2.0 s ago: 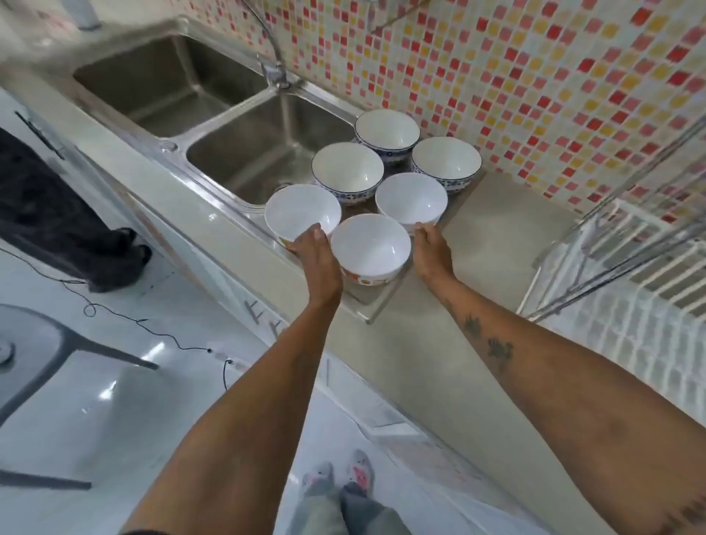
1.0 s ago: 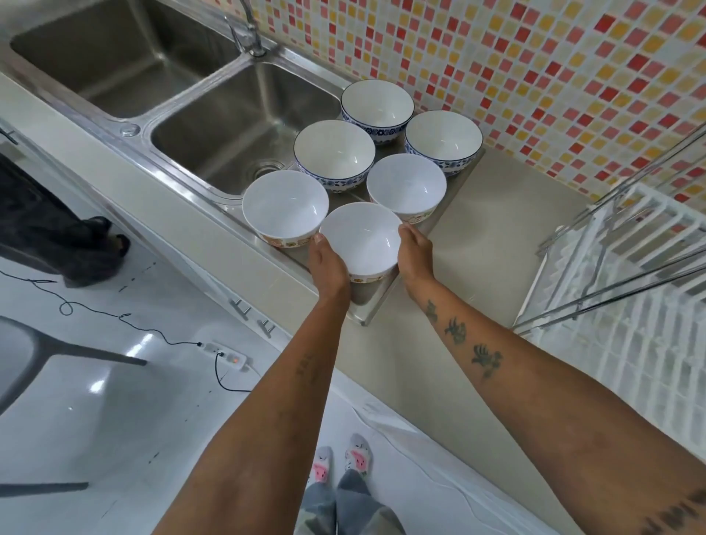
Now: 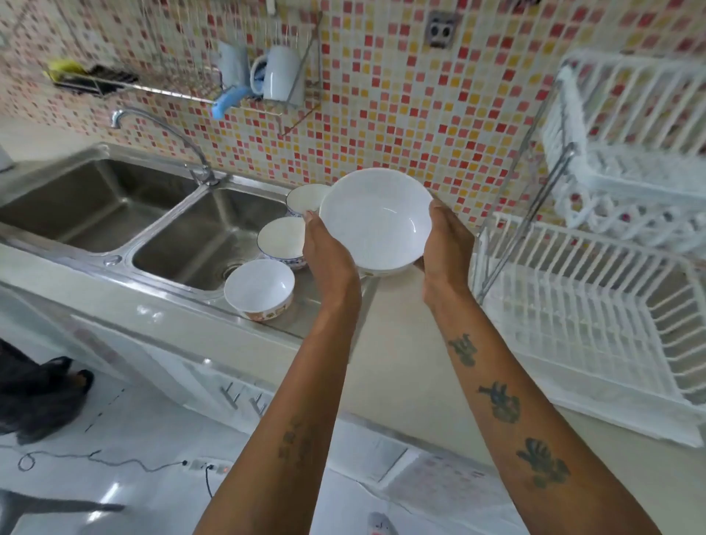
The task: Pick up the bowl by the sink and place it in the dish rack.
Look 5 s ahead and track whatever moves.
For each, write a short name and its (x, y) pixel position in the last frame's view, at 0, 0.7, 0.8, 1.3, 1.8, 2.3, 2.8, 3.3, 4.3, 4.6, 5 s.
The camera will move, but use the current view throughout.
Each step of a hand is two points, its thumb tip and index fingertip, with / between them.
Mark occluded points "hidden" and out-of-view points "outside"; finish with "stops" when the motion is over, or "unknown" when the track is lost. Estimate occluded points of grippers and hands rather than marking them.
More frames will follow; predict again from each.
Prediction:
white bowl with colorful print: (376, 221) (691, 101) outside outside outside outside outside outside (691, 201) (702, 201) outside
left hand: (309, 212)/(333, 204) (634, 51)/(625, 47) outside outside outside outside outside outside outside outside outside
right hand: (428, 204)/(412, 202) outside outside outside outside outside outside outside outside outside outside

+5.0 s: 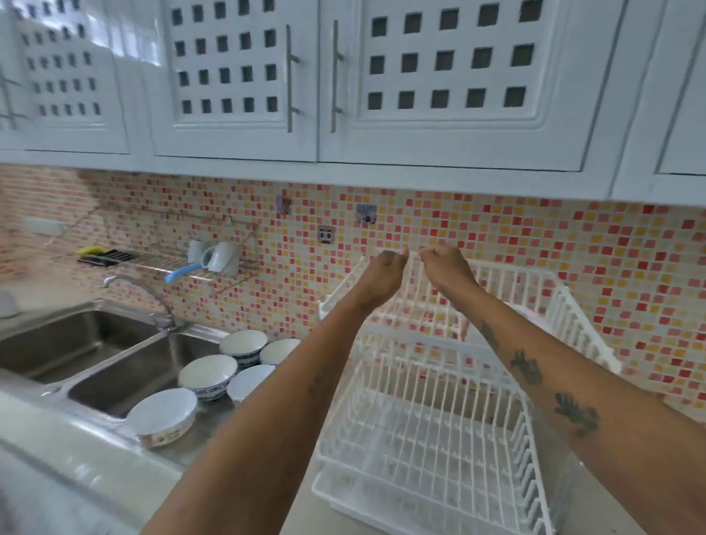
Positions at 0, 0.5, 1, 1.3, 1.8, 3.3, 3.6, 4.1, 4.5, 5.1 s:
white bowl with colorful print: (162, 417) (162, 417) (162, 417) (162, 417) (162, 417) (170, 353) (193, 292) (367, 223) (482, 231) (517, 309)
left hand: (406, 248)/(413, 265) (215, 264)/(233, 276) (157, 321)/(175, 337) (144, 355)/(163, 365) (107, 391)/(121, 399) (136, 344)/(149, 345) (178, 276)/(190, 273) (321, 186)/(378, 215) (464, 198)/(479, 220) (525, 337)/(491, 264)
right hand: (425, 249)/(417, 261) (258, 263)/(247, 265) (208, 344)/(204, 347) (200, 371)/(197, 372) (191, 392)/(193, 395) (212, 330)/(201, 326) (243, 273)/(227, 260) (436, 190)/(404, 168) (550, 185)/(499, 212) (520, 323)/(520, 285)

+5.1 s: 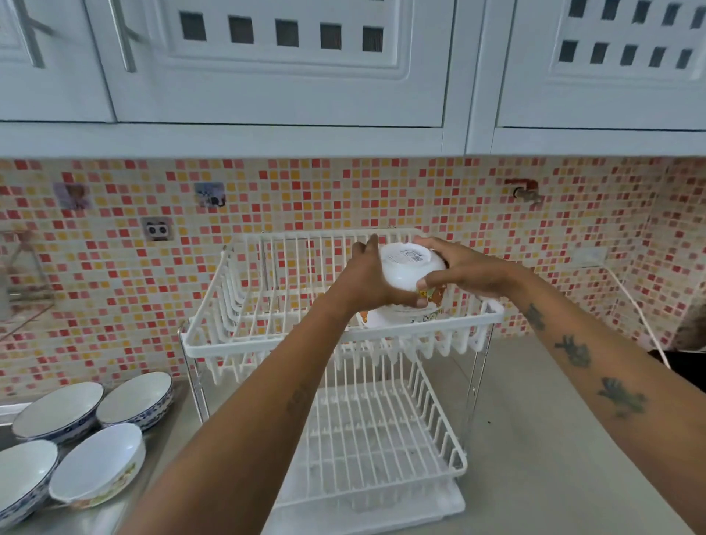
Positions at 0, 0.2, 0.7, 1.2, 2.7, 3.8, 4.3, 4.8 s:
white bowl with colorful print: (409, 275) (408, 282) (408, 289) (405, 293) hidden hidden (401, 300) (401, 300)
white bowl with colorful print: (98, 466) (98, 466) (98, 466) (98, 466) (98, 466) (49, 423) (155, 333) (329, 185)
left hand: (425, 301)/(374, 233) (424, 310)/(379, 253) (416, 316)/(374, 258) (413, 263)/(375, 273) (24, 482)/(45, 478) outside/(25, 420) unknown
right hand: (417, 288)/(406, 250) (417, 295)/(402, 260) (416, 303)/(405, 267) (416, 275)/(410, 277) (123, 401)/(124, 409) (115, 383)/(89, 387) unknown

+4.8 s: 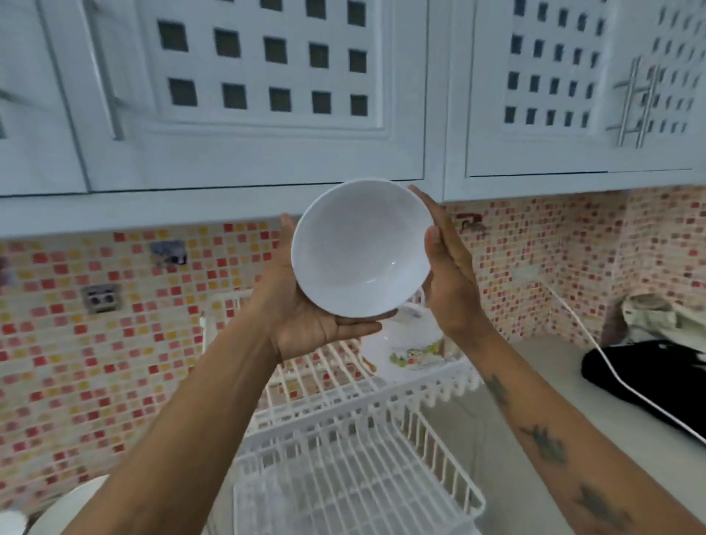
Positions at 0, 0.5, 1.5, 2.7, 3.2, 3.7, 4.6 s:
white bowl with colorful print: (363, 248) (423, 278) (416, 330) (401, 336) stops
blue floral patterned bowl: (72, 507) (72, 507) (72, 507) (72, 507) (72, 507) (72, 507) outside
left hand: (304, 226)/(364, 253) (422, 266)/(395, 260) (421, 344)/(367, 298) (223, 281)/(233, 276) outside outside outside
right hand: (428, 218)/(411, 188) (445, 239)/(415, 260) (417, 298)/(397, 292) (325, 240)/(297, 239) outside outside outside

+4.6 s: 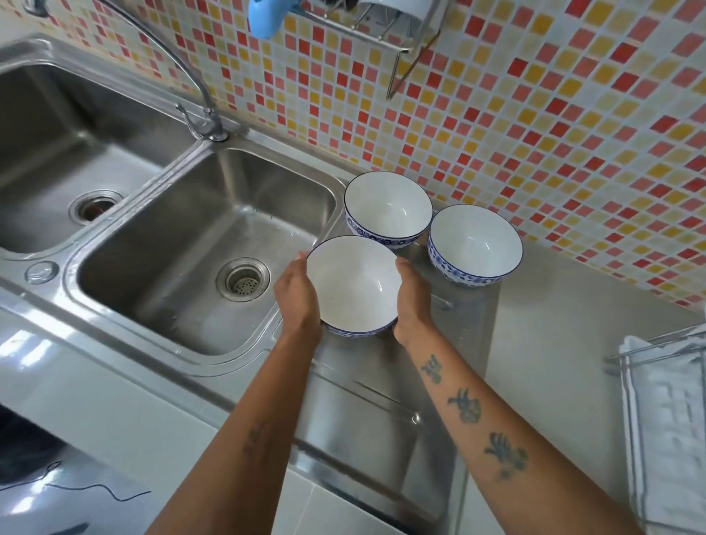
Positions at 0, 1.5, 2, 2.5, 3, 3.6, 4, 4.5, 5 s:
blue floral patterned bowl: (353, 286) hidden hidden outside outside outside stops

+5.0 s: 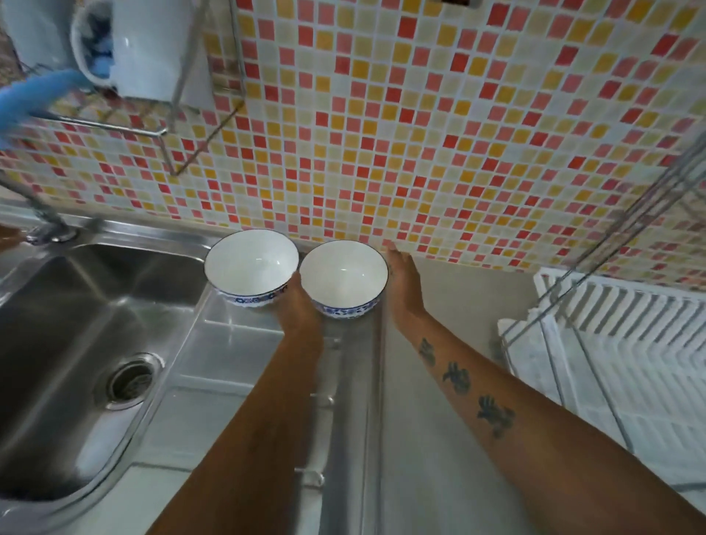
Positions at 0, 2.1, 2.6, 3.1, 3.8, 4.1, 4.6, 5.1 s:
blue floral patterned bowl: (343, 279) hidden hidden outside outside outside outside hidden

